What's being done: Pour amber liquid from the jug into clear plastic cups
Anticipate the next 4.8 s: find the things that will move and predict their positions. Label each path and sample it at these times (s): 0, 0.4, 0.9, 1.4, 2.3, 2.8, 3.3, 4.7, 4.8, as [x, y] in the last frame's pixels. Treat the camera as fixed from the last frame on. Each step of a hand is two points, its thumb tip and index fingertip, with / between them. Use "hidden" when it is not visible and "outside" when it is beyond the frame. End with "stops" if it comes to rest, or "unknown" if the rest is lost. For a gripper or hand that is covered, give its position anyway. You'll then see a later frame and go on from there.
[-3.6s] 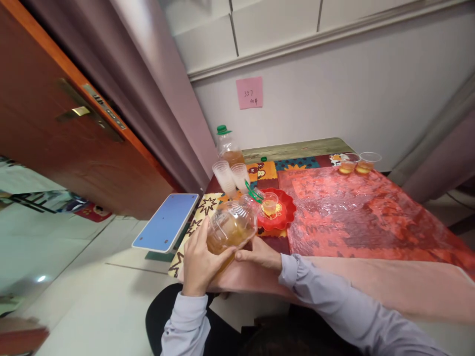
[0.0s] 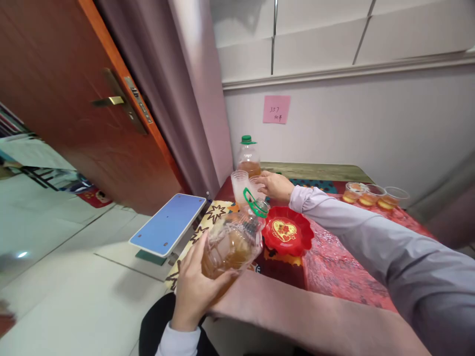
open plastic jug with green handle: [232, 245] [234, 244] [233, 245] [234, 243] [236, 240] [239, 244] [243, 240] [251, 243] [251, 243]
clear plastic cup: hidden hidden [260, 186] [272, 176] [285, 226] stops
left hand: [233, 267]/[207, 232] [236, 271]/[209, 231] [237, 270]/[209, 230] [236, 270]/[209, 231] [237, 266]/[211, 229] [240, 264]/[215, 229] [244, 260]/[222, 225] [249, 255]/[232, 220] [249, 254]/[232, 220]
right hand: [261, 188]/[254, 185] [262, 187]/[261, 193] [261, 187]/[262, 190] [273, 180]/[275, 183] [286, 230]/[288, 219] [244, 272]/[238, 245] unknown

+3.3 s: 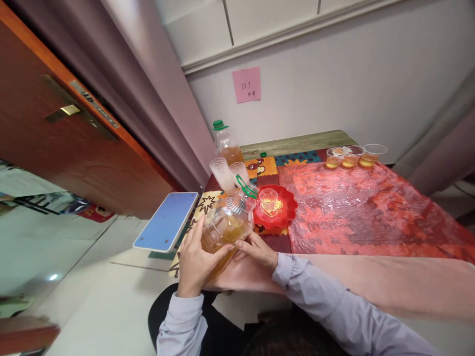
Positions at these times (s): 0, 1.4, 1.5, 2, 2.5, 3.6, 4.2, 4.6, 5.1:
open plastic jug with green handle: [226, 224] [234, 226] [234, 226] [235, 224] stops
left hand: [229, 242]/[204, 215] [234, 236]/[214, 209] [234, 236]/[214, 208] [234, 234]/[216, 207] [236, 235]/[219, 207] stops

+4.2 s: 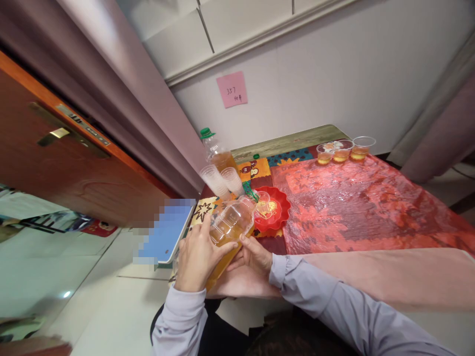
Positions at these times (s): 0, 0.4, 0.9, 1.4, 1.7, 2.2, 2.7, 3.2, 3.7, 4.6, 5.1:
open plastic jug with green handle: [230, 229] [230, 229] [230, 229] [230, 229] [230, 230] [230, 230] [230, 230] [230, 230] [230, 230] [214, 235] [206, 241]
left hand: [230, 239]/[212, 213] [230, 239]/[212, 214] [230, 240]/[212, 214] [230, 240]/[212, 214] [230, 240]/[212, 214] [230, 240]/[212, 215] [230, 240]/[212, 214] [230, 240]/[212, 215] [230, 240]/[211, 215] [218, 248]/[186, 230] [211, 256]/[179, 241]
right hand: [239, 236]/[225, 233] [239, 237]/[225, 234] [239, 236]/[225, 235] [239, 236]/[225, 235] [239, 236]/[225, 235] [239, 236]/[225, 235] [239, 236]/[225, 235] [239, 236]/[225, 234] [238, 237]/[225, 234] [232, 252]/[225, 232] [232, 256]/[234, 252]

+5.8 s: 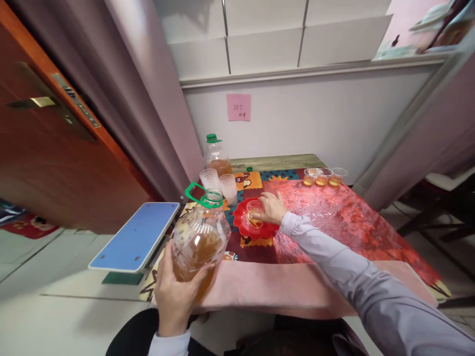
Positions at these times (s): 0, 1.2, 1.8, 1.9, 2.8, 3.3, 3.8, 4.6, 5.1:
open plastic jug with green handle: [200, 242] [196, 245] [197, 245] [198, 245] [205, 241] [205, 241] [207, 238] stops
clear plastic cup: [255, 213] [295, 175] [298, 178] stops
clear plastic cup: hidden hidden hidden hidden [229, 185] [233, 172] [255, 214] stops
right hand: [249, 217]/[257, 203] [291, 174]/[298, 172] [299, 157]/[305, 155] [298, 155]/[300, 154] [232, 186]/[229, 189] [237, 174]/[237, 177] [259, 215]/[258, 218] [254, 218]/[262, 204] [256, 216]/[266, 197]

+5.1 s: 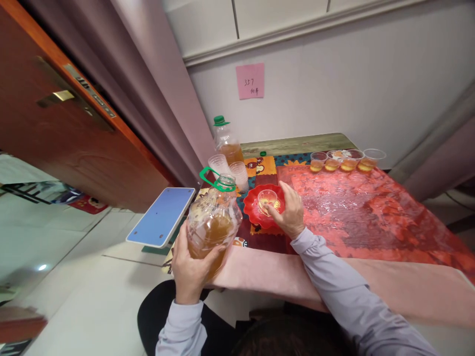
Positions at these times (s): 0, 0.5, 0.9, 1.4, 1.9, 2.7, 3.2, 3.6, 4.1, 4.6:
open plastic jug with green handle: [214, 222] [215, 223] [227, 221] [228, 222] [230, 225] stops
left hand: [219, 241]/[185, 221] [222, 239]/[189, 218] [232, 236]/[203, 211] [234, 236]/[207, 210] [231, 239]/[210, 213] [227, 240]/[212, 210] [228, 238]/[213, 207] stops
right hand: [265, 205]/[276, 184] [232, 247]/[224, 224] [236, 244]/[231, 224] [240, 236]/[231, 230] [240, 238]/[228, 237] [240, 238]/[225, 241] [241, 236]/[225, 238] stops

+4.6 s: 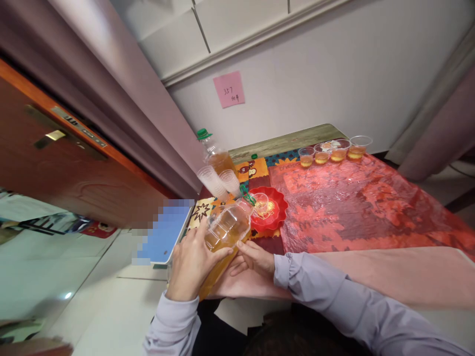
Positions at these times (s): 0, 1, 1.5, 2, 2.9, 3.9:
open plastic jug with green handle: [226, 234] [226, 234] [226, 234] [226, 234] [226, 234] [206, 240]
left hand: [224, 245]/[207, 216] [224, 245]/[208, 216] [224, 245]/[208, 217] [223, 246]/[208, 217] [224, 246]/[209, 217] [212, 257]/[182, 241]
right hand: [235, 242]/[223, 249] [236, 242]/[224, 249] [236, 242]/[224, 249] [236, 241]/[224, 248] [236, 241]/[223, 249] [231, 261]/[224, 238]

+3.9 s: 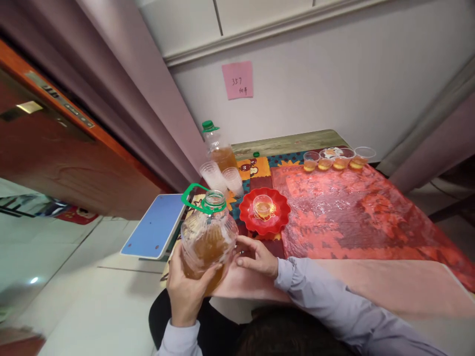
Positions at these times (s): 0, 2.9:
clear plastic cup: [263, 207] [294, 162]
right hand: [235, 266]/[226, 240] [289, 163]/[296, 155]

